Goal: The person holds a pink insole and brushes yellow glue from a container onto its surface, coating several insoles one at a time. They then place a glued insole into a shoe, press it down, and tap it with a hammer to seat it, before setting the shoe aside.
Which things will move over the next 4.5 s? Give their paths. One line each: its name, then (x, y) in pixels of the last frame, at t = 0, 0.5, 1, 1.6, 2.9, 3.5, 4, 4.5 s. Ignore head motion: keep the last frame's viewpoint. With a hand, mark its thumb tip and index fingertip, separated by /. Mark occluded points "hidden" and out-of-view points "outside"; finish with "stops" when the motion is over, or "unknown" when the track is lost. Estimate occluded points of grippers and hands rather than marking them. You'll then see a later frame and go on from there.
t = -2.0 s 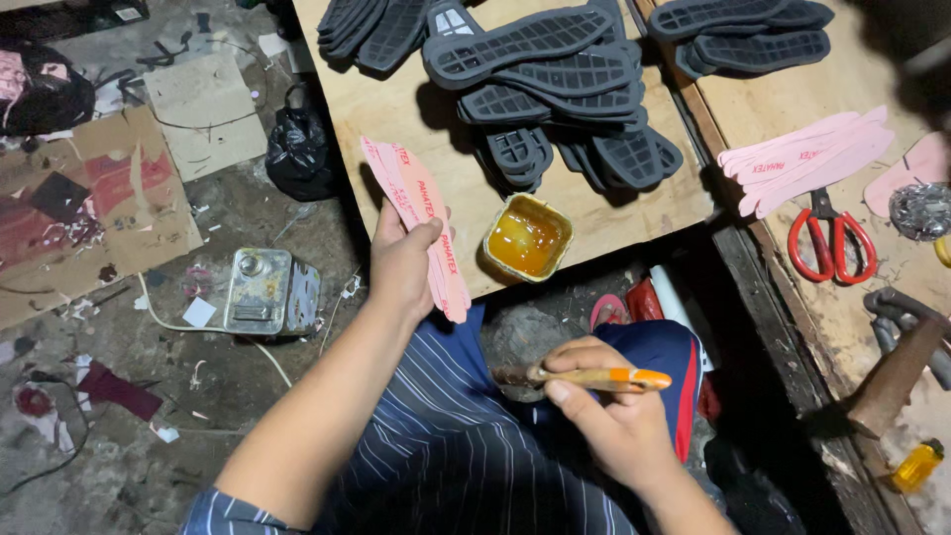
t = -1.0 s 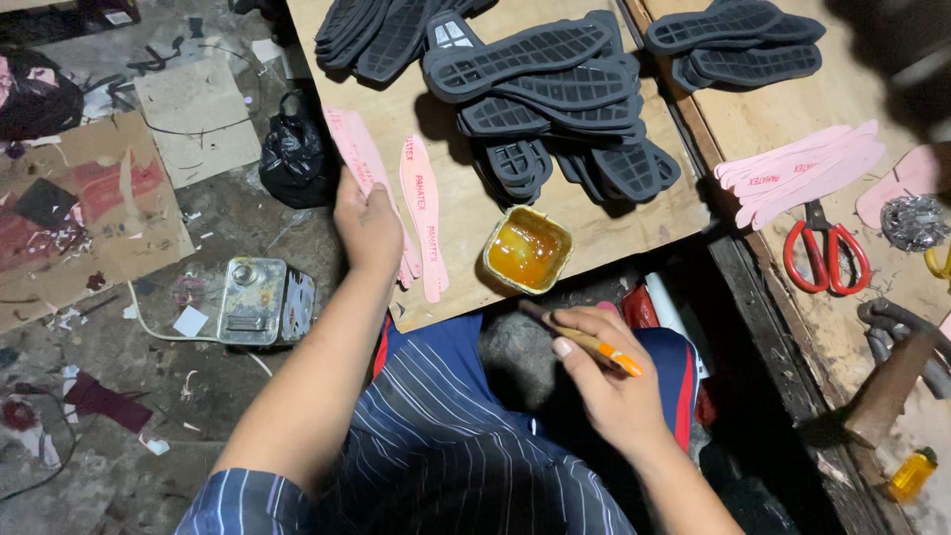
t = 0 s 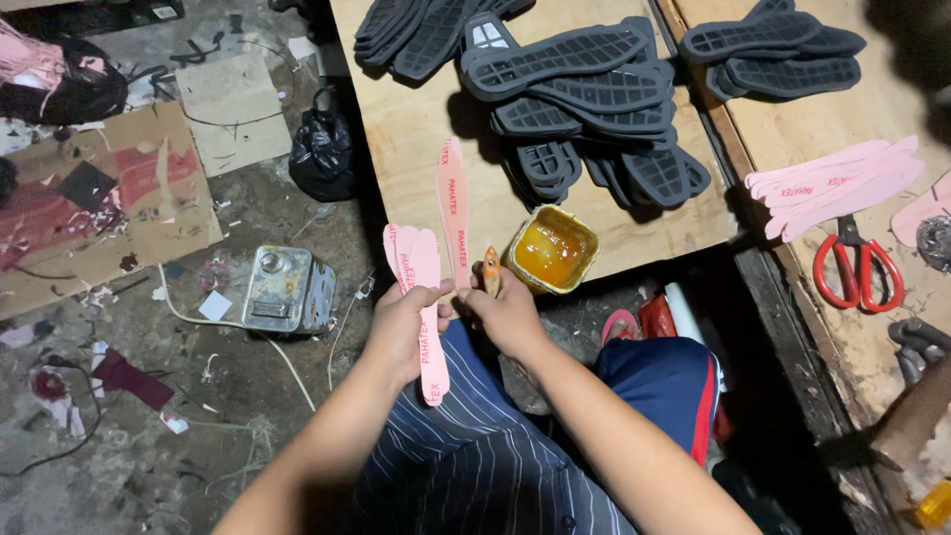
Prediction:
orange-handled glue brush: (490, 275) (504, 295) (569, 289) (585, 336) (697, 184) (588, 251) (623, 325) (634, 308)
bunch of pink insoles: (421, 309) (416, 305) (434, 299) (435, 298) (428, 317) (454, 350) (476, 343) (474, 351)
pink insole: (456, 215) (443, 250) (477, 266) (477, 266) (643, 89) stops
pink insole: hidden hidden hidden hidden hidden (465, 340) (503, 329) (511, 335)
left hand: (432, 293)/(441, 274) (429, 278)/(442, 271) (464, 304)/(467, 287) (476, 308)/(472, 287) (395, 292)/(441, 282) (438, 327)/(487, 320) (484, 366)/(498, 313) (476, 379)/(500, 322)
right hand: (464, 294)/(465, 281) (473, 317)/(461, 302) (551, 299)/(547, 272) (561, 337)/(564, 325) (666, 189)/(660, 182) (578, 261)/(583, 240) (597, 332)/(604, 305) (598, 301)/(601, 285)

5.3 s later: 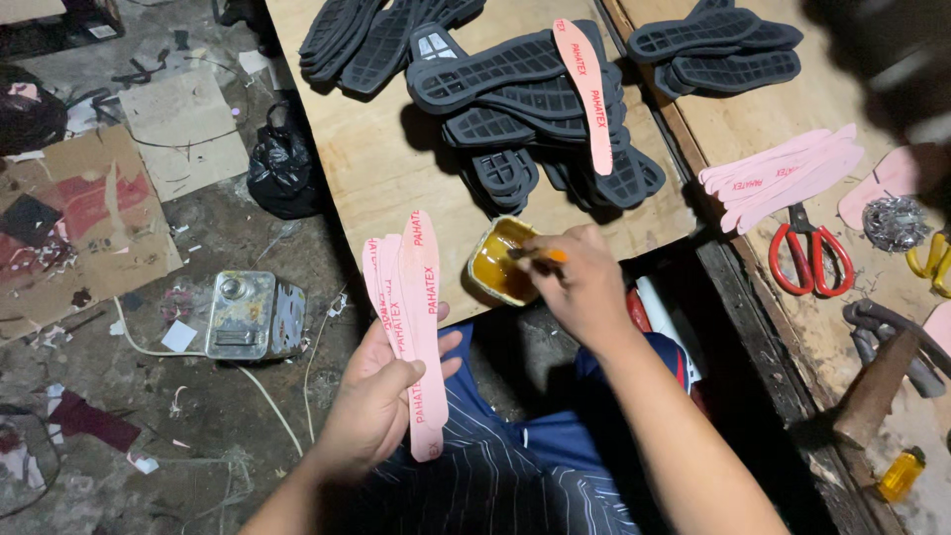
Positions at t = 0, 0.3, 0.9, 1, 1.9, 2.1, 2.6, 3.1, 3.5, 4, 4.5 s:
orange-handled glue brush: (541, 254) (579, 292) (532, 373) (523, 394) (564, 379) (545, 438) (531, 362) (592, 240) (593, 193) (527, 252) (582, 295)
bunch of pink insoles: (401, 334) (424, 342) (444, 333) (437, 326) (448, 323) (421, 293) (420, 289) (415, 302) (411, 332) (423, 341) (447, 348)
pink insole: (423, 317) (450, 318) (472, 313) (465, 305) (484, 305) (453, 275) (453, 265) (531, 174) (542, 100) stops
left hand: (420, 367)/(427, 304) (440, 370)/(447, 307) (453, 343)/(475, 306) (452, 340)/(463, 301) (466, 340)/(485, 307) (441, 305)/(451, 265) (445, 300)/(440, 253) (408, 301)/(417, 270) (414, 332)/(422, 299) (431, 348)/(444, 311) (453, 368)/(464, 302)
right hand: (528, 268)/(529, 254) (554, 310)/(559, 286) (506, 392)/(506, 371) (497, 414)/(499, 391) (525, 389)/(525, 368) (510, 453)/(509, 426) (520, 385)/(508, 372) (560, 261)/(555, 268) (579, 179)/(569, 168) (512, 269)/(522, 253) (562, 309)/(563, 285)

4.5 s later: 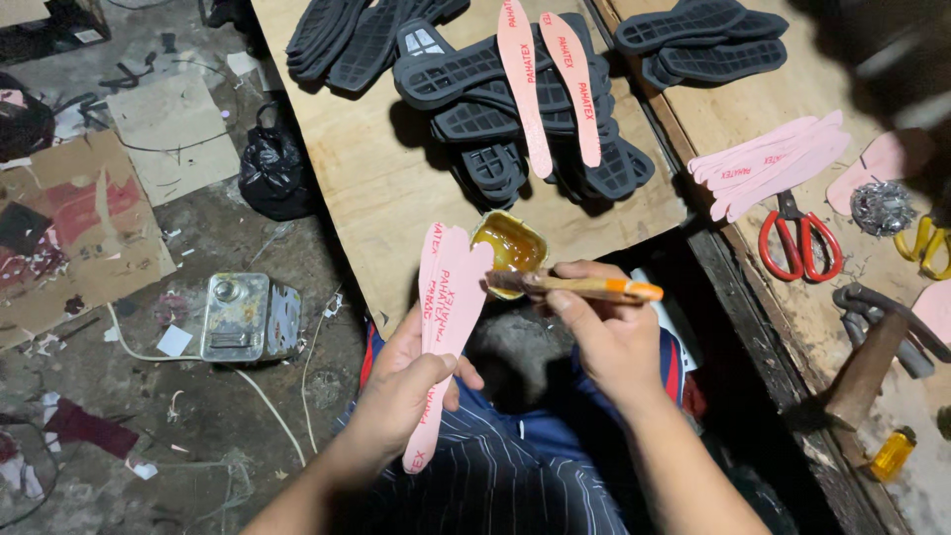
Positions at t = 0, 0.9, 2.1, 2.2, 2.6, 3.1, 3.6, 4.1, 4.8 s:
orange-handled glue brush: (574, 285) (582, 264) (557, 304) (569, 280) (576, 313) (507, 415) (551, 346) (529, 309) (590, 259)
bunch of pink insoles: (441, 342) (432, 334) (452, 330) (455, 337) (438, 314) (430, 272) (427, 279) (426, 276) (417, 292)
pink insole: hidden (446, 334) (464, 330) (464, 337) (456, 314) (457, 268) (455, 284) (470, 261) (528, 217)
left hand: (448, 361)/(457, 296) (441, 328)/(452, 287) (457, 350)/(476, 300) (456, 357)/(477, 307) (448, 334)/(465, 290) (440, 294)/(455, 244) (447, 298)/(451, 242) (449, 274)/(440, 240) (404, 271)/(422, 249)
right hand: (555, 300)/(555, 276) (567, 270)/(572, 252) (531, 314)/(534, 298) (547, 286)/(552, 269) (546, 323)/(549, 303) (502, 427)/(499, 410) (538, 364)/(529, 358) (501, 330)/(491, 312) (574, 265)/(574, 241)

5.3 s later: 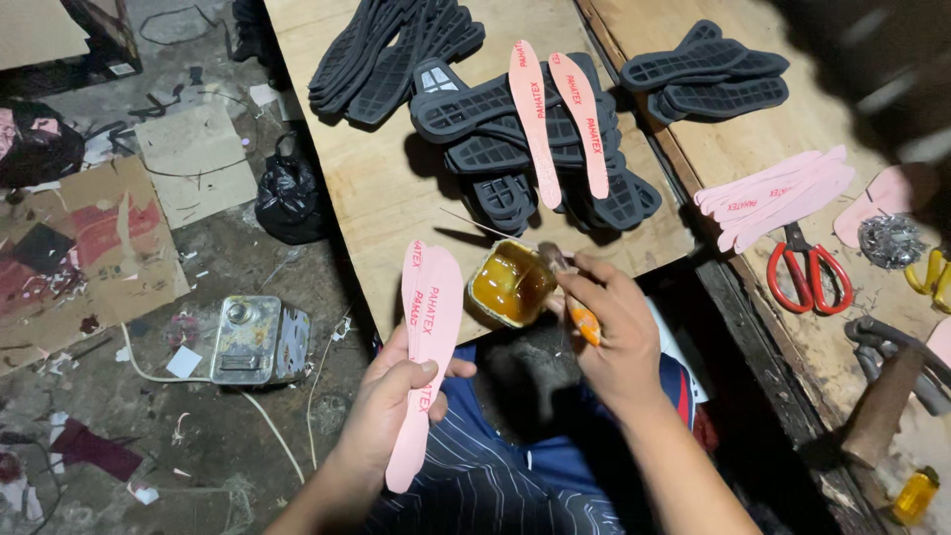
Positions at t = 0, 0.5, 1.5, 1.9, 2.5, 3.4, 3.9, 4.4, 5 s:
orange-handled glue brush: (572, 297) (571, 379) (543, 290) (488, 344) (445, 374) (478, 405) (468, 373) (483, 427) (488, 445)
bunch of pink insoles: (423, 361) (468, 392) (418, 358) (419, 362) (420, 366) (420, 359) (428, 376) (426, 368) (377, 315)
pink insole: hidden (479, 390) (423, 354) (422, 359) (419, 364) (424, 356) (431, 373) (430, 364) (387, 309)
left hand: (430, 365)/(442, 311) (473, 409)/(499, 339) (421, 381)/(435, 339) (423, 427)/(422, 370) (421, 430)/(431, 376) (428, 399)/(439, 364) (431, 420)/(445, 390) (432, 416)/(442, 383) (410, 361)/(406, 326)
right hand: (559, 305)/(567, 283) (539, 372)/(539, 352) (524, 295)/(526, 278) (482, 358)/(482, 338) (449, 391)/(438, 372) (471, 423)/(470, 407) (459, 383)/(451, 364) (477, 442)/(464, 424) (487, 460)/(470, 438)

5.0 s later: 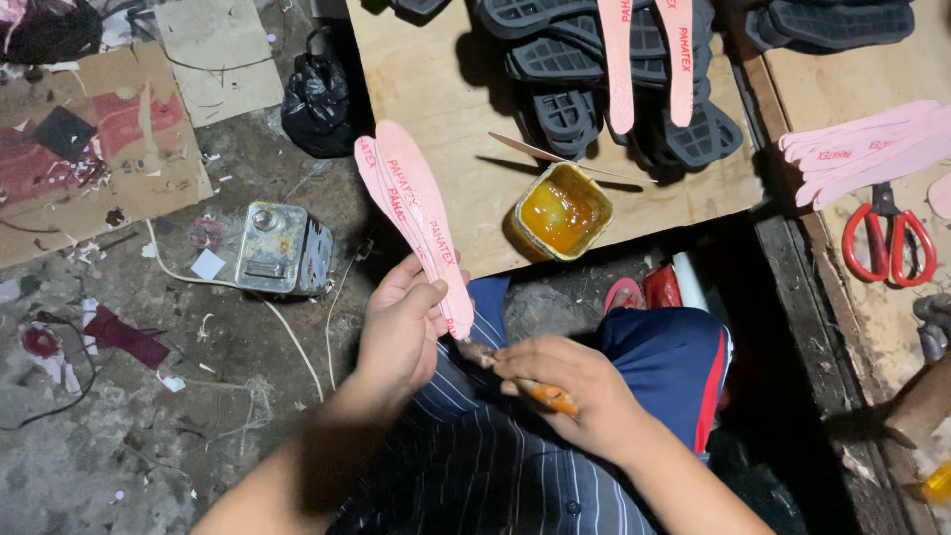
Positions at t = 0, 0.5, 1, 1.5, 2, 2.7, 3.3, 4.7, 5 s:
orange-handled glue brush: (520, 377) (578, 252) (612, 263) (559, 350) (593, 356) (612, 252) (616, 271) (599, 255) (527, 272)
bunch of pink insoles: (412, 235) (413, 241) (414, 237) (433, 228) (426, 213) (415, 160) (456, 287) (464, 306) (452, 301)
pink insole: (428, 227) (431, 229) (431, 228) (462, 211) (449, 197) (459, 131) (450, 136) stops
left hand: (442, 286)/(440, 250) (461, 296)/(465, 255) (451, 283)/(461, 256) (477, 284)/(491, 262) (458, 256)/(469, 232) (444, 177)/(434, 167) (458, 316)/(463, 245) (463, 341)/(472, 280) (459, 312)/(461, 282)
right hand: (517, 392)/(504, 369) (573, 263)/(571, 237) (595, 275)/(600, 255) (546, 362)/(548, 342) (574, 364)/(579, 350) (597, 263)/(608, 243) (611, 272)/(608, 254) (581, 262)/(590, 246) (519, 286)/(527, 266)

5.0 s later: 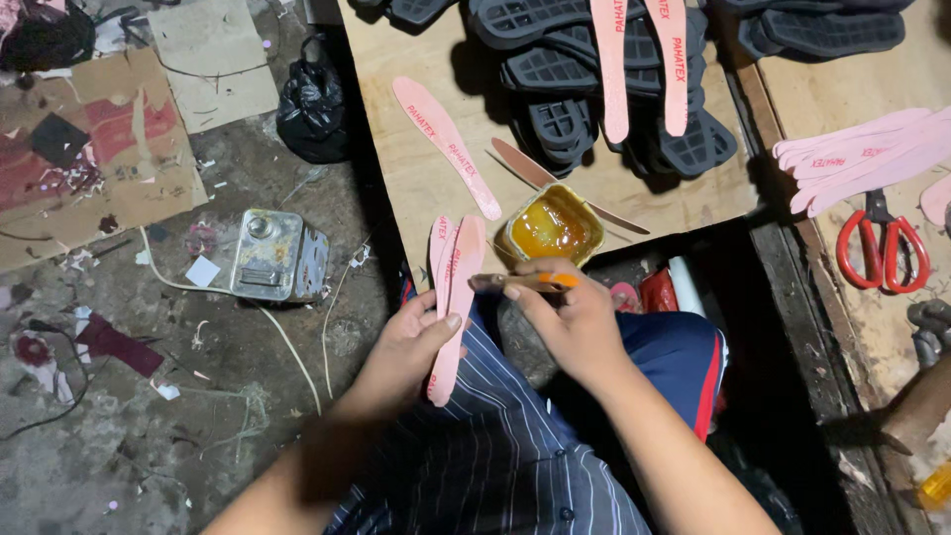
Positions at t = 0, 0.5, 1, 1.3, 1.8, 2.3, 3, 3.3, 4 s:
orange-handled glue brush: (523, 281) (483, 291) (494, 304) (484, 260) (578, 254) (609, 257) (501, 331) (507, 376) (581, 343)
bunch of pink insoles: (449, 309) (454, 311) (453, 309) (454, 308) (454, 304) (453, 301) (458, 299) (441, 293) (418, 242)
pink insole: (459, 306) (463, 308) (462, 306) (462, 306) (461, 302) (462, 298) (465, 293) (452, 290) (441, 243)
left hand: (455, 320)/(458, 289) (451, 347)/(460, 295) (449, 342)/(456, 295) (454, 344)/(459, 297) (445, 336)/(445, 289) (454, 323)/(460, 303) (450, 319)/(461, 303) (449, 316)/(452, 299) (443, 281)/(438, 251)
right hand: (516, 295)/(523, 275) (478, 306)/(478, 288) (486, 311)/(484, 285) (487, 277)/(477, 244) (558, 267)/(569, 255) (589, 266)/(601, 244) (498, 348)/(501, 327) (506, 392)/(503, 376) (559, 358)/(568, 340)

